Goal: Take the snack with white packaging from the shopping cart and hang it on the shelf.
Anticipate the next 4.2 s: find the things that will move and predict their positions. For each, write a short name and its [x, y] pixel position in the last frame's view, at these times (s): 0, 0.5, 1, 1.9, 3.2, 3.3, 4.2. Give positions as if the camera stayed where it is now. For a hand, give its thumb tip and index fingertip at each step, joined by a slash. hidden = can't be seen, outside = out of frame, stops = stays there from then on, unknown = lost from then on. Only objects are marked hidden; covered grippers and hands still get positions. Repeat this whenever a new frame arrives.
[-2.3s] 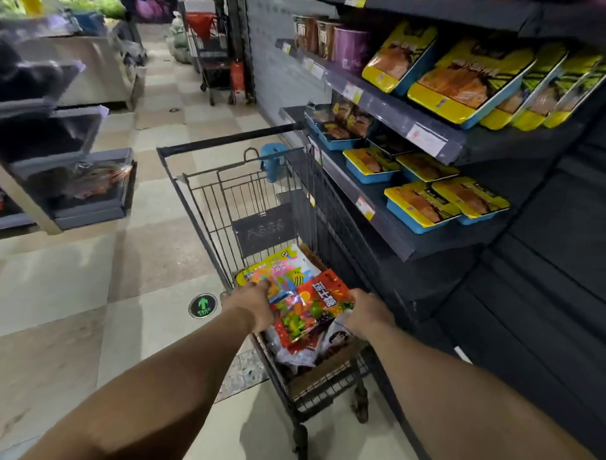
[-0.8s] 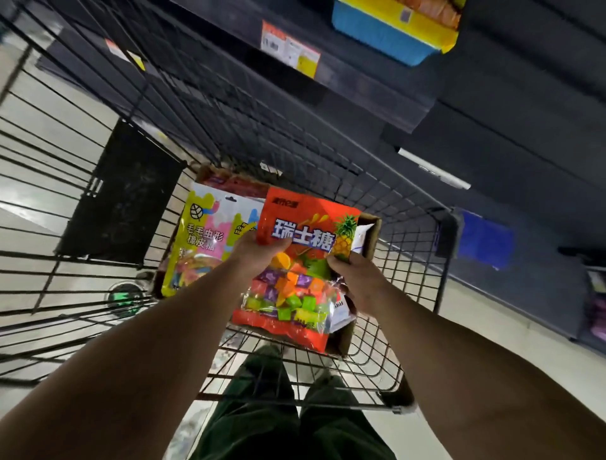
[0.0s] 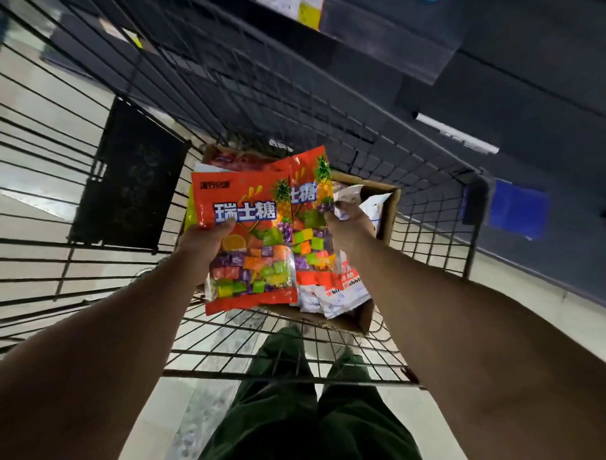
red fruit candy bag: [246, 240] [269, 241] [299, 244] [249, 230] outside outside outside
red fruit candy bag: [308, 216] [356, 231] [358, 227] [327, 228] outside outside outside
left hand: [239, 215]/[229, 230] [266, 217]/[253, 224] [306, 221]/[276, 222] [242, 210]/[229, 221] outside outside outside
right hand: [324, 209]/[332, 207] [389, 249]/[382, 240] [408, 262]/[417, 250] [336, 218]/[343, 226] outside outside outside

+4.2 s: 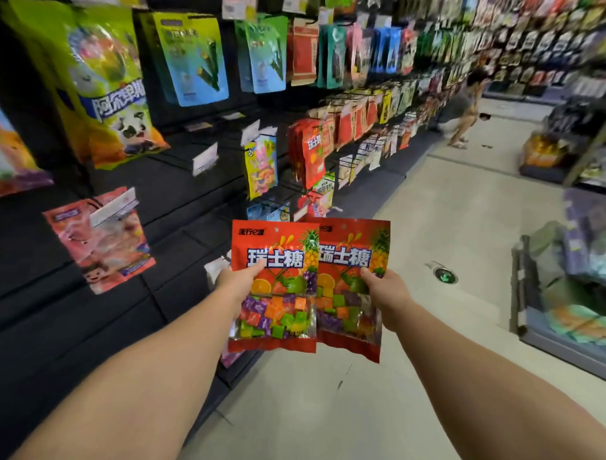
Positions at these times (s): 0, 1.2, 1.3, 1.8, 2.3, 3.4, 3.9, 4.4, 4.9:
red fruit candy bag: [275, 285] [305, 178] [306, 177] [324, 170] [326, 169] [332, 146] [326, 136] [325, 141] hidden
red fruit candy bag: [347, 286] [337, 174] [333, 172] [335, 156] [328, 157] [344, 177] hidden hidden hidden
left hand: [265, 257]/[253, 264] [291, 170]/[288, 186] [291, 168]/[286, 189] [301, 169]/[302, 180] [303, 169]/[303, 179] [315, 143]/[311, 158] [312, 151]/[292, 164] [292, 195]/[271, 200] [234, 352]/[189, 397]
right hand: [361, 267]/[354, 270] [340, 152]/[342, 160] [337, 145]/[338, 161] [338, 130]/[338, 144] [330, 133]/[329, 145] [323, 139]/[325, 142] [325, 143]/[331, 143] [297, 189]/[279, 181] [240, 340]/[193, 342]

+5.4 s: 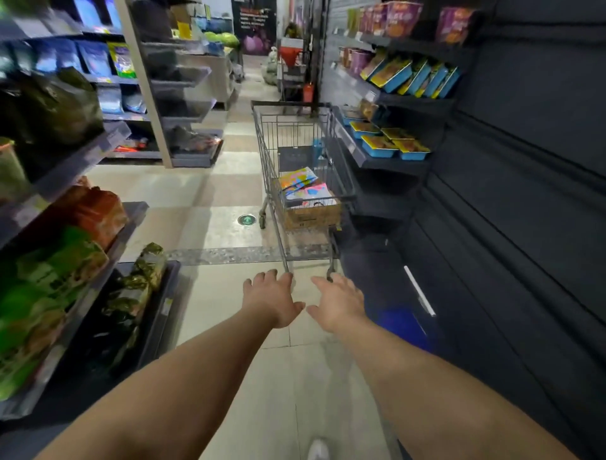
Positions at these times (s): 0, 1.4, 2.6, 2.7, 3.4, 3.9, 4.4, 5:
yellow gummy worm bag: [297, 178] [297, 178] [298, 179] [298, 180] [297, 183] [312, 168] [323, 176] [315, 242]
yellow gummy worm bag: hidden hidden hidden hidden [305, 179] [317, 167] [335, 165] [356, 234]
left hand: [305, 300]/[288, 274] [282, 165]/[278, 162] [289, 177]/[288, 179] [291, 178]/[288, 182] [299, 176]/[291, 186] [313, 166]/[309, 176] [330, 168]/[328, 170] [352, 235]/[351, 243]
right hand: [308, 304]/[312, 279] [289, 164]/[296, 161] [291, 189]/[299, 197] [292, 188]/[297, 195] [302, 186]/[302, 192] [315, 169]/[316, 177] [325, 181]/[327, 184] [315, 257]/[318, 268]

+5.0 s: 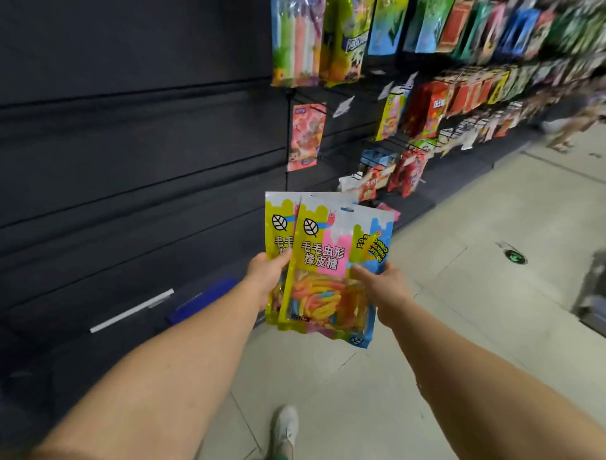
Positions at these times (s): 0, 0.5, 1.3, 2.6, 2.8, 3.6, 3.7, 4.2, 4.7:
yellow gummy worm bag: [336, 270] [404, 165] [497, 126] [463, 92] [470, 88] [483, 54] [483, 54] [483, 54] hidden
yellow gummy worm bag: [282, 248] [354, 180] [427, 155] [396, 142] [406, 140] [427, 121] [427, 120] [424, 122] [411, 104]
left hand: [293, 247]/[291, 255] [360, 162]/[345, 175] [430, 139]/[410, 155] [392, 137]/[386, 146] [401, 135]/[395, 143] [419, 120]/[417, 124] [419, 118]/[415, 124] [417, 117]/[411, 126] [411, 125]/[394, 121]
right hand: [351, 265]/[356, 262] [409, 184]/[412, 181] [482, 139]/[481, 143] [427, 111]/[423, 115] [427, 109]/[421, 115] [428, 109]/[426, 112] [428, 108]/[427, 110] [426, 107]/[424, 111] [417, 124]/[411, 118]

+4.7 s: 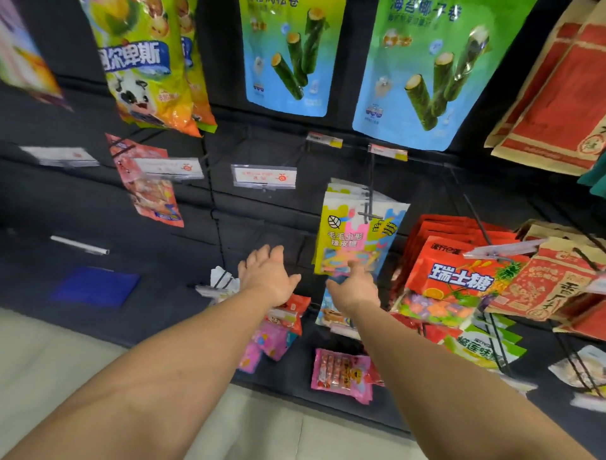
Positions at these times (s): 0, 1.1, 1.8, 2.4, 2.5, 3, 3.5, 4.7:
left hand: [300, 270]/[278, 241] outside outside outside outside outside outside outside
right hand: [327, 279]/[351, 261] outside outside outside outside outside outside outside

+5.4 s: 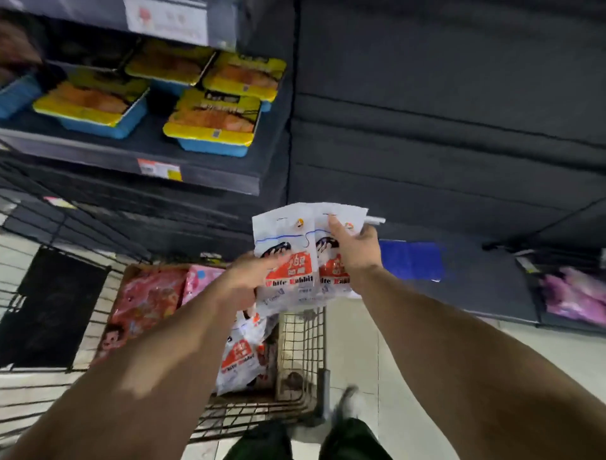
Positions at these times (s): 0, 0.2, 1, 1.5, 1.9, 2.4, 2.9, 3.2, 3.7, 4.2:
white White Rabbit candy bag: [286, 258] [373, 246] outside outside outside outside outside outside outside outside
white White Rabbit candy bag: [336, 249] [435, 247] outside outside outside outside outside outside outside outside
left hand: [295, 256]/[291, 264] [390, 250]/[370, 244] outside outside outside outside outside outside outside outside
right hand: [331, 216]/[346, 229] [437, 223]/[433, 233] outside outside outside outside outside outside outside outside

